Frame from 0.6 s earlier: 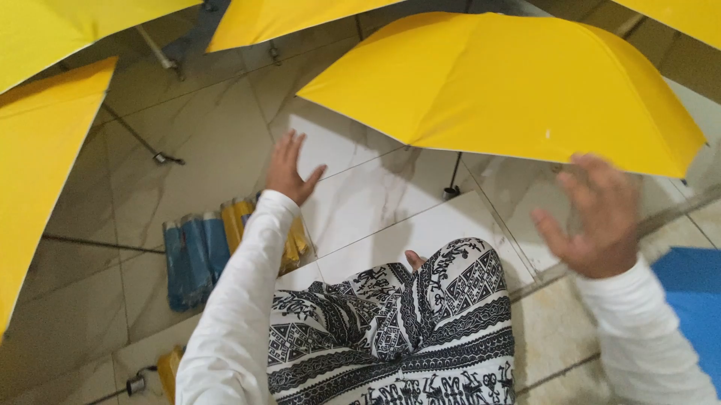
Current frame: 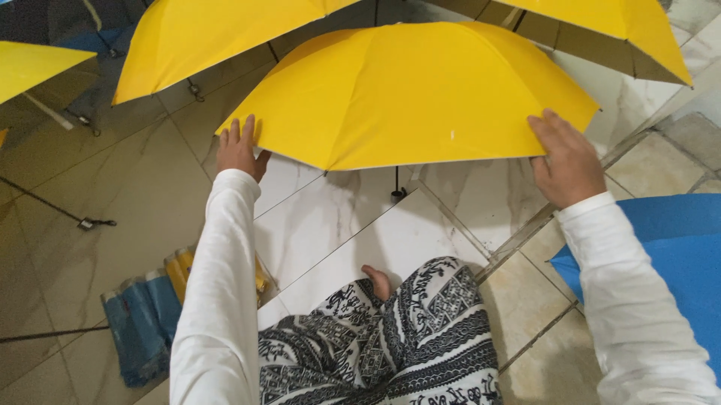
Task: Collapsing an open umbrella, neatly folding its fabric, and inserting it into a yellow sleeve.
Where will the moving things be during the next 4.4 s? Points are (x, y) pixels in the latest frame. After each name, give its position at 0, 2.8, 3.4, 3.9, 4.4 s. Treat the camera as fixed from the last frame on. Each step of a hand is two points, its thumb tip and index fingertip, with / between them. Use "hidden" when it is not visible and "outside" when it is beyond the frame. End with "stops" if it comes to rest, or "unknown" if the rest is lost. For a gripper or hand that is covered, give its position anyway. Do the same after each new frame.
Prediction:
yellow umbrella with silver lining: (406, 99) (354, 141) (360, 62) (333, 173) (334, 280)
right hand: (542, 157)/(533, 118) (324, 227)/(301, 200) (352, 86)/(336, 85) (323, 110)/(332, 114) (316, 245)/(322, 247)

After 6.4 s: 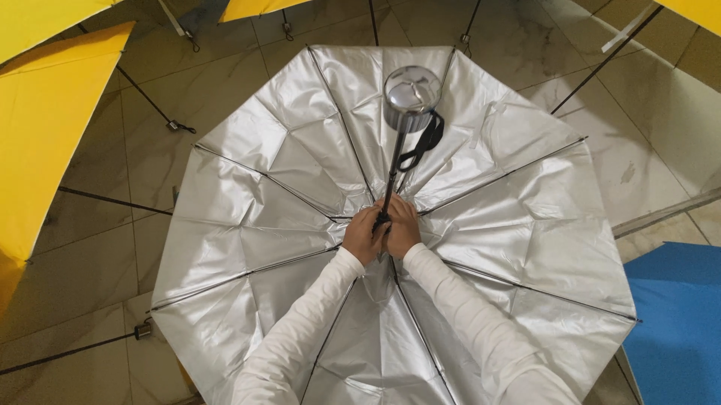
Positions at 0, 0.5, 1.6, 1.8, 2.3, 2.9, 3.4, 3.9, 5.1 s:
yellow umbrella with silver lining: (385, 225) (393, 222) (462, 221) (471, 224) (472, 236) (476, 238) (476, 234) (479, 232) (482, 228)
left hand: (388, 222)/(383, 213) (396, 210)/(390, 200) (490, 211)/(484, 196) (502, 216)/(500, 198) (501, 215)/(494, 209) (504, 227)/(502, 212) (444, 272)/(455, 247) (431, 273)/(444, 265) (487, 239)/(489, 231)
right hand: (380, 229)/(375, 202) (380, 213)/(377, 196) (458, 199)/(459, 198) (463, 203)/(466, 202) (463, 213)/(467, 207) (457, 216)/(467, 215) (459, 218)/(472, 219) (482, 212)/(484, 205) (493, 225)/(481, 214)

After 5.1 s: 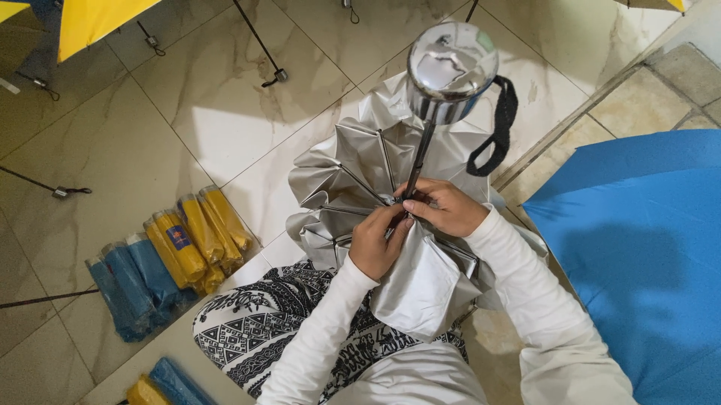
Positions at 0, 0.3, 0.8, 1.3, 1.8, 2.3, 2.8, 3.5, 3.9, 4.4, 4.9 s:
yellow umbrella with silver lining: (400, 208) (400, 207) (399, 205) (400, 203) (403, 202) (406, 198) (408, 195) (404, 193) stops
left hand: (408, 218)/(407, 210) (405, 217)/(404, 210) (356, 240)/(354, 235) (334, 221)/(338, 213) (378, 221)/(364, 191) (378, 250)/(399, 197) (385, 253)/(403, 187) (397, 261)/(391, 244) (392, 256)/(389, 250) (386, 265)/(383, 266) (406, 281)/(403, 283)
right hand: (409, 202)/(396, 195) (404, 207)/(395, 194) (411, 191)/(409, 193) (413, 192)/(406, 187) (416, 196)/(406, 185) (413, 196)/(406, 185) (407, 193)/(402, 174) (406, 181)/(403, 170) (400, 182)/(398, 173) (402, 182)/(399, 174) (401, 186)/(405, 189)

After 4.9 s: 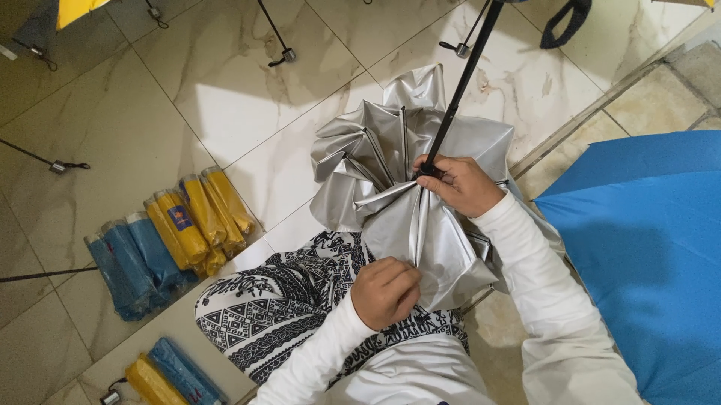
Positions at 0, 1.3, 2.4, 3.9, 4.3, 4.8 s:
left hand: (420, 275)/(417, 277) (464, 263)/(430, 211) (438, 276)/(429, 244) (391, 251)/(382, 186) (388, 264)/(378, 191) (394, 278)/(388, 199)
right hand: (418, 176)/(422, 180) (433, 198)/(416, 184) (429, 191)/(422, 173) (433, 186)/(429, 169) (430, 188)/(425, 173) (431, 192)/(428, 175)

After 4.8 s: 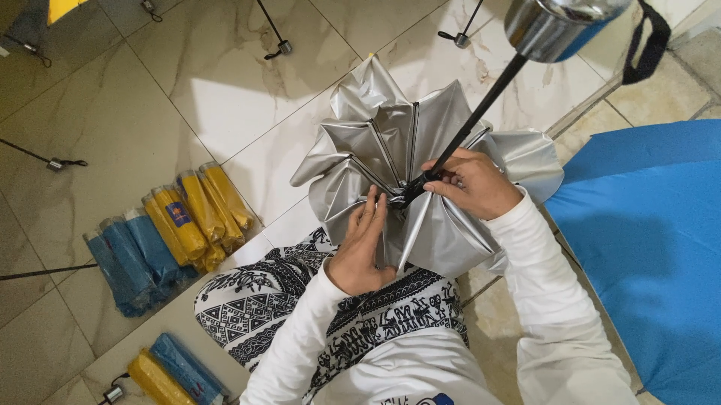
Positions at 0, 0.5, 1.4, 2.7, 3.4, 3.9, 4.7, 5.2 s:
yellow umbrella with silver lining: (412, 185) (414, 180) (419, 175) (417, 176) (420, 183) (421, 184) (426, 179) (429, 178)
left hand: (391, 273)/(385, 194) (401, 273)/(404, 190) (422, 262)/(415, 179) (424, 274)/(425, 268) (404, 244)/(394, 237) (381, 237)/(369, 227) (403, 215)/(389, 151) (398, 211)/(409, 158)
right hand: (428, 186)/(425, 168) (425, 192)/(419, 173) (418, 186)/(414, 167) (425, 176)/(424, 162) (440, 182)/(433, 164) (445, 181)/(437, 165) (439, 187)/(432, 169) (438, 186)/(431, 167)

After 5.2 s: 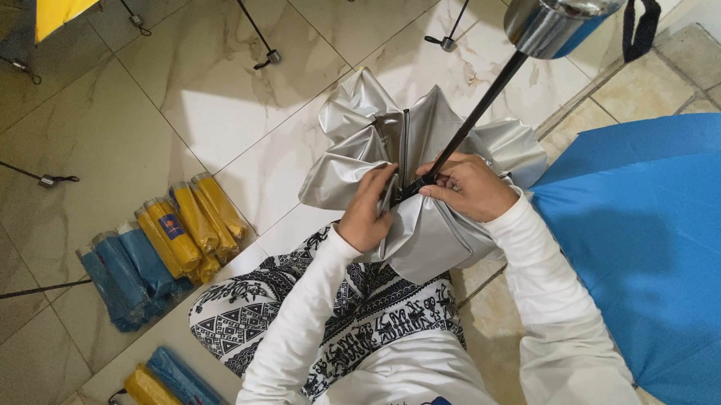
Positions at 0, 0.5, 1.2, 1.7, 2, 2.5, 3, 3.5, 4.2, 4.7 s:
yellow umbrella with silver lining: (415, 182) (417, 181) (412, 180) (409, 178) (409, 179) (410, 179) (410, 179) (407, 181) (397, 188) (396, 191)
left hand: (387, 215)/(395, 163) (402, 232)/(415, 170) (421, 240)/(411, 176) (411, 257)/(402, 264) (400, 266)/(403, 269) (432, 248)/(439, 236) (409, 266)/(407, 274) (408, 258)/(397, 213) (333, 209)/(325, 192) (373, 227)/(357, 189)
right hand: (424, 190)/(415, 171) (419, 188)/(410, 169) (412, 184)/(413, 169) (416, 175)/(415, 163) (417, 173)/(417, 161) (412, 169)/(415, 159) (416, 172)/(416, 160) (409, 178)/(409, 165) (418, 189)/(414, 178) (427, 194)/(420, 182)

